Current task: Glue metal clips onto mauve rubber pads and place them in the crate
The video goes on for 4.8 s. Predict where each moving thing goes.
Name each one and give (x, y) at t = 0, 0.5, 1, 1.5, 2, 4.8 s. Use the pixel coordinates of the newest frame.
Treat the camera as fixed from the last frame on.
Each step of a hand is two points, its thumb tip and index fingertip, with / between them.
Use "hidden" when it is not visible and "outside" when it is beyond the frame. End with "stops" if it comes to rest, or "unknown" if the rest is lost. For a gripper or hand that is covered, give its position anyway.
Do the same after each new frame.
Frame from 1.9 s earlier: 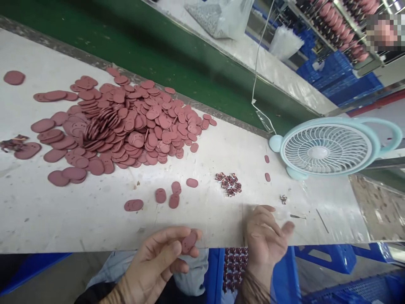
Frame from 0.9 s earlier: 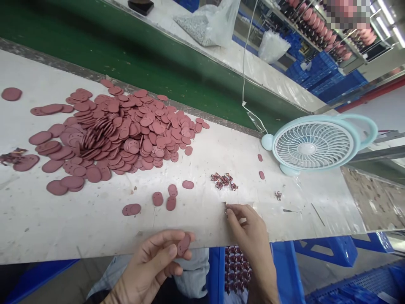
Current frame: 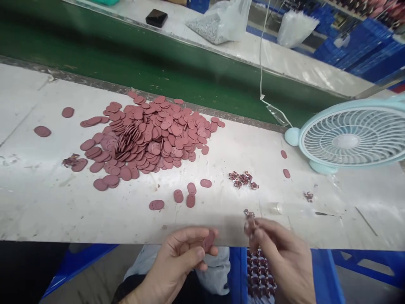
mauve rubber pad: (208, 241) (220, 246) (224, 248) (224, 251) (223, 250) hidden
mauve rubber pad: (157, 204) (157, 204) (157, 204) (157, 204) (157, 204) (179, 237)
small metal clip: (251, 228) (229, 244) (233, 250) (232, 248) (231, 248) hidden
left hand: (211, 246)/(207, 235) (220, 253)/(214, 252) (222, 254)/(220, 255) (221, 254)/(220, 256) (221, 253)/(219, 254) (207, 250)/(198, 230)
right hand: (249, 226)/(246, 223) (229, 251)/(227, 245) (230, 256)/(232, 251) (227, 255)/(229, 253) (226, 254)/(228, 253) (300, 282)/(266, 268)

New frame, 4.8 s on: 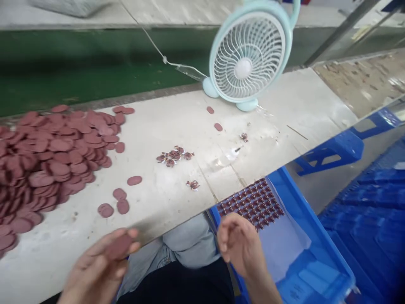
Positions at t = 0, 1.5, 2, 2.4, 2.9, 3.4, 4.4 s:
translucent glue bottle: (222, 160) hidden (159, 238) (179, 200) (195, 170) stops
mauve rubber pad: (118, 247) (155, 233) (156, 233) (155, 234) (155, 231) (151, 231) (149, 234)
small metal clip: (193, 184) (193, 184) (193, 184) (193, 184) (193, 184) (185, 205) (169, 225)
left hand: (117, 251)/(125, 231) (154, 237)/(166, 221) (153, 239)/(166, 222) (155, 237)/(165, 221) (149, 235)/(158, 220) (148, 236)/(155, 220) (154, 245)/(148, 244)

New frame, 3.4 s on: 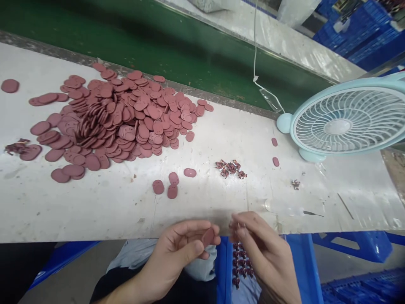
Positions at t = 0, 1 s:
mauve rubber pad: (208, 237) (214, 244)
small metal clip: (237, 226) (221, 240)
left hand: (202, 241)/(208, 227) (212, 256)/(210, 253)
right hand: (237, 229)/(229, 217) (218, 248)/(218, 241)

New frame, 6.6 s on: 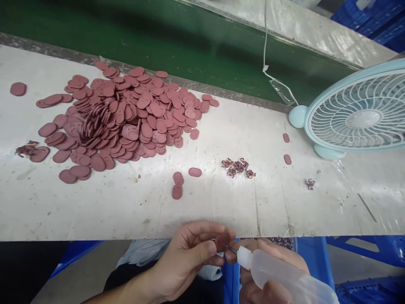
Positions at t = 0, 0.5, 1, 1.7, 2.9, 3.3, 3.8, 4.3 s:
translucent glue bottle: (288, 279) (295, 286) (291, 235) (288, 203) stops
mauve rubber pad: (222, 241) (221, 243) (218, 242) (206, 232) (198, 233) (205, 239) (210, 247) (211, 245)
small metal clip: hidden hidden hidden hidden (241, 220) (244, 244) (219, 244) (219, 244)
left hand: (218, 243)/(222, 229) (218, 244)/(223, 232) (215, 242)/(220, 230) (200, 230)/(206, 220) (193, 229)/(201, 220) (201, 239)/(208, 229) (206, 252)/(208, 235) (208, 251)/(204, 253)
right hand: (268, 283)/(266, 249) (286, 285)/(272, 254) unknown

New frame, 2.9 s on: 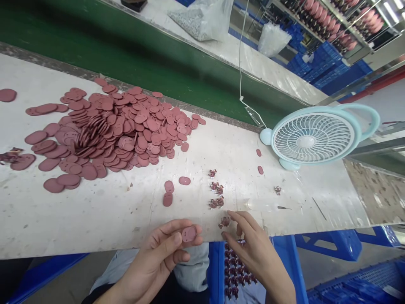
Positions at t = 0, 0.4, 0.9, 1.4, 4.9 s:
mauve rubber pad: (188, 234) (194, 238) (199, 243) (199, 243) hidden
mauve rubber pad: (168, 199) (168, 199) (168, 199) (168, 199) (187, 246)
small metal clip: (225, 222) (226, 240) (206, 240) (207, 240) hidden
left hand: (184, 230)/(190, 223) (191, 237)/(197, 229) (195, 248)/(197, 234) (197, 247)/(194, 251) (182, 238)/(185, 231)
right hand: (228, 230)/(224, 214) (225, 238)/(219, 234) (205, 248)/(202, 241) (204, 248)/(203, 244) (276, 249)/(246, 239)

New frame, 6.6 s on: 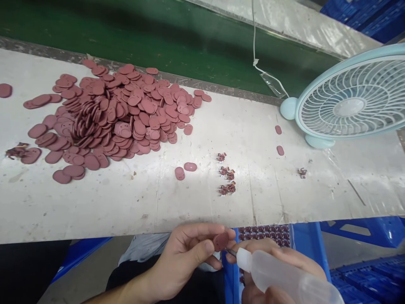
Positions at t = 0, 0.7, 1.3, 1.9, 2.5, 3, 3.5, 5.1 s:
translucent glue bottle: (286, 240) (286, 213) (280, 193) stops
mauve rubber pad: (221, 241) (217, 241) (202, 225) (194, 222) (203, 230) (203, 229) (204, 228) hidden
small metal clip: hidden (223, 191) (223, 191) (212, 197) (211, 228) (210, 227) (210, 225) (255, 284)
left hand: (216, 242)/(224, 231) (211, 239)/(220, 228) (196, 223)/(203, 214) (190, 219)/(198, 211) (199, 234)/(201, 218) (200, 233)/(198, 242) (199, 230)/(199, 242) unknown

